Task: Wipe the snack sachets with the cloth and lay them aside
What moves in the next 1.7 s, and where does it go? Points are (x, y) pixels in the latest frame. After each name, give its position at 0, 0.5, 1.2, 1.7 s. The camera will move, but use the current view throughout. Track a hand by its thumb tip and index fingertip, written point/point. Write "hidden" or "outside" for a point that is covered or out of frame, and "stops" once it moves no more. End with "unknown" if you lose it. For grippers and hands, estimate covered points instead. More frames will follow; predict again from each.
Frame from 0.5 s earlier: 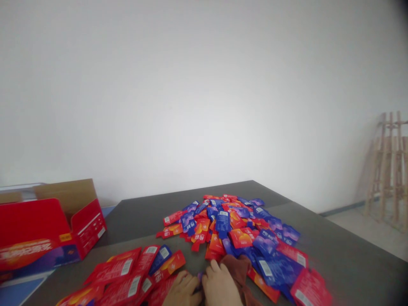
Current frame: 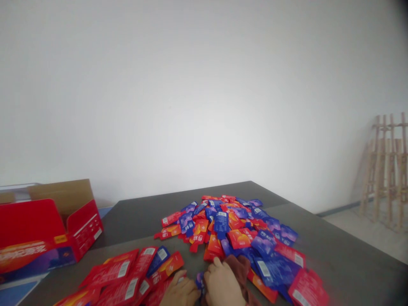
brown cloth: (238, 269) (246, 271) (242, 270) (248, 272)
blue snack sachet: (201, 283) (203, 284) (205, 285) (210, 285)
right hand: (209, 283)/(206, 284) (216, 283)/(214, 284) (214, 284)/(209, 284) (221, 291)/(219, 290)

